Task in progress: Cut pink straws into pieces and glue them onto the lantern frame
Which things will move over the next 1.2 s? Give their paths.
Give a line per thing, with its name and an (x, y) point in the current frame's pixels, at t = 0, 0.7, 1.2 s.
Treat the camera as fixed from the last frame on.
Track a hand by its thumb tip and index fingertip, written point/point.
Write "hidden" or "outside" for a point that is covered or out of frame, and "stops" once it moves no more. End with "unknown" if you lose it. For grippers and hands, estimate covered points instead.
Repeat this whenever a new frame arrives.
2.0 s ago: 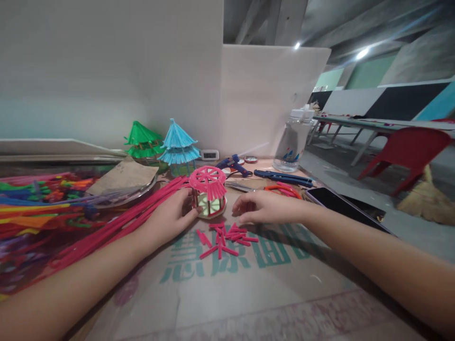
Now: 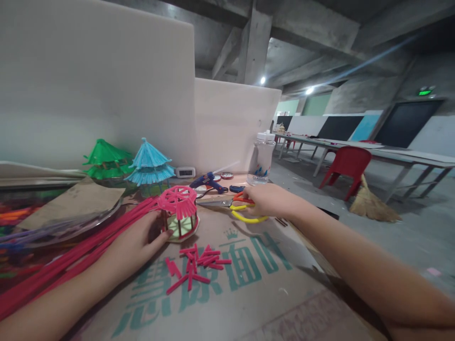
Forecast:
scissors with red and yellow handles: (237, 206) (232, 230) (232, 230)
right hand: (243, 211)/(248, 202) (265, 195)/(266, 198) (262, 218)/(264, 220)

